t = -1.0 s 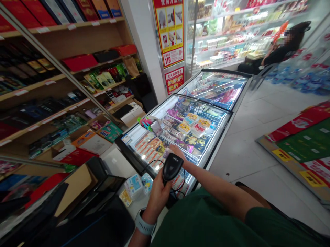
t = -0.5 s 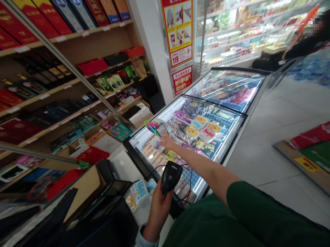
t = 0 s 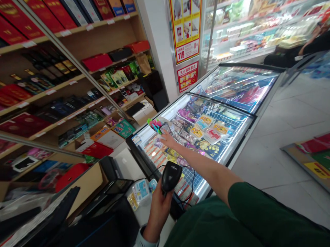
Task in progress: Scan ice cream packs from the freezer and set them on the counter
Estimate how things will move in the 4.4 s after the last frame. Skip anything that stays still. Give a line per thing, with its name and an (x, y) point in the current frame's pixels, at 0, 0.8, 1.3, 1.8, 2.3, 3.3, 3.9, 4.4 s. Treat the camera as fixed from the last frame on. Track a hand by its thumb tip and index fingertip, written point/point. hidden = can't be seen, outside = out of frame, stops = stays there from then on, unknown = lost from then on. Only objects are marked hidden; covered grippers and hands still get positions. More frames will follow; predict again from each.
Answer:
black handheld barcode scanner: (171, 176) (180, 178) (182, 180) (185, 180) (188, 181) (187, 178) (188, 179) (185, 177)
clear pack with purple label: hidden (196, 158) (219, 170) (218, 162) (217, 164) (214, 163) (212, 157) (209, 150)
left hand: (172, 187)/(168, 175) (180, 190)/(178, 179) (183, 193)/(179, 181) (183, 192)/(182, 179) (183, 194)/(184, 179) (183, 190)/(182, 176) (184, 189)/(183, 176) (182, 188)/(180, 174)
right hand: (160, 140)/(159, 139) (196, 152)/(194, 152) (210, 157)/(210, 159) (213, 158)/(212, 152) (213, 156)/(209, 150) (211, 155)/(208, 149) (211, 156)/(209, 152) (210, 152)/(207, 149)

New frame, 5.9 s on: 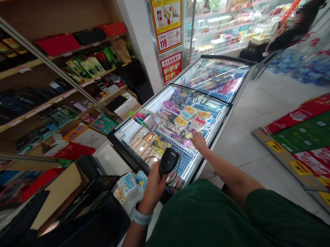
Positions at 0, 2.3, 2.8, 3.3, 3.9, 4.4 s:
black handheld barcode scanner: (169, 161) (170, 171) (170, 168) (168, 169) stops
left hand: (166, 171)/(165, 159) (168, 183)/(166, 168) (168, 179)/(166, 165) stops

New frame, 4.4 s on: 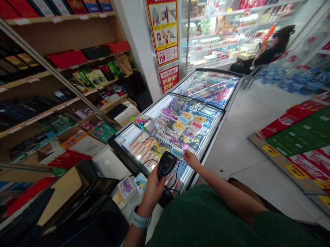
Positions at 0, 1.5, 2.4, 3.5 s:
clear pack with blue label: hidden (184, 137) (184, 138) (191, 130)
left hand: (166, 175)/(164, 164) (168, 172)/(166, 160) (167, 170)/(164, 159) (169, 168)/(166, 158)
right hand: (184, 156)/(182, 153) (190, 141)/(189, 137) (189, 141)/(188, 138) (195, 137)/(191, 134)

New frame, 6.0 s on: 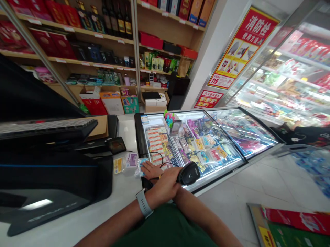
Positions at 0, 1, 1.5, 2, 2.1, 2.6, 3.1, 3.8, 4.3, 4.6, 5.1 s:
black handheld barcode scanner: (189, 174) (191, 174) (191, 175) (190, 174) (189, 173) (185, 171) (185, 169) (186, 162) stops
clear pack with blue label: hidden (151, 165) hidden hidden hidden hidden (198, 169) (202, 157) (202, 155) stops
left hand: (177, 184)/(187, 171) (178, 185)/(188, 171) (183, 183)/(190, 173) (182, 183)/(188, 171) (181, 182)/(188, 171) (178, 180)/(184, 168) (177, 178)/(182, 169) (179, 170)/(184, 161) (179, 172)/(183, 162) stops

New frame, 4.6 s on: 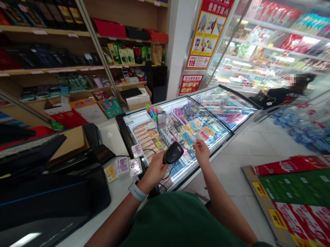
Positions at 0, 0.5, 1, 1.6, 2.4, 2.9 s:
black handheld barcode scanner: (173, 153) (174, 153) (174, 152) (174, 152) (178, 159) (178, 159)
clear pack with blue label: (188, 139) (189, 139) (188, 139) (188, 139) (195, 140) (194, 140)

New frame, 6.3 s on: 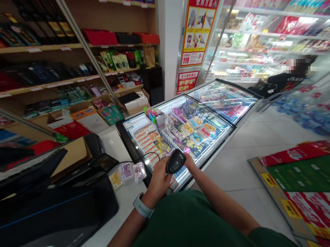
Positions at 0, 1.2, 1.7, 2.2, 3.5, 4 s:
clear pack with purple label: hidden (193, 153) (193, 147) (193, 146) (193, 143) (194, 142)
right hand: (179, 157)/(181, 157) (194, 152)/(194, 150) (196, 151)/(196, 149) (196, 150)/(196, 148) (196, 147)/(195, 144) (196, 148)/(196, 145)

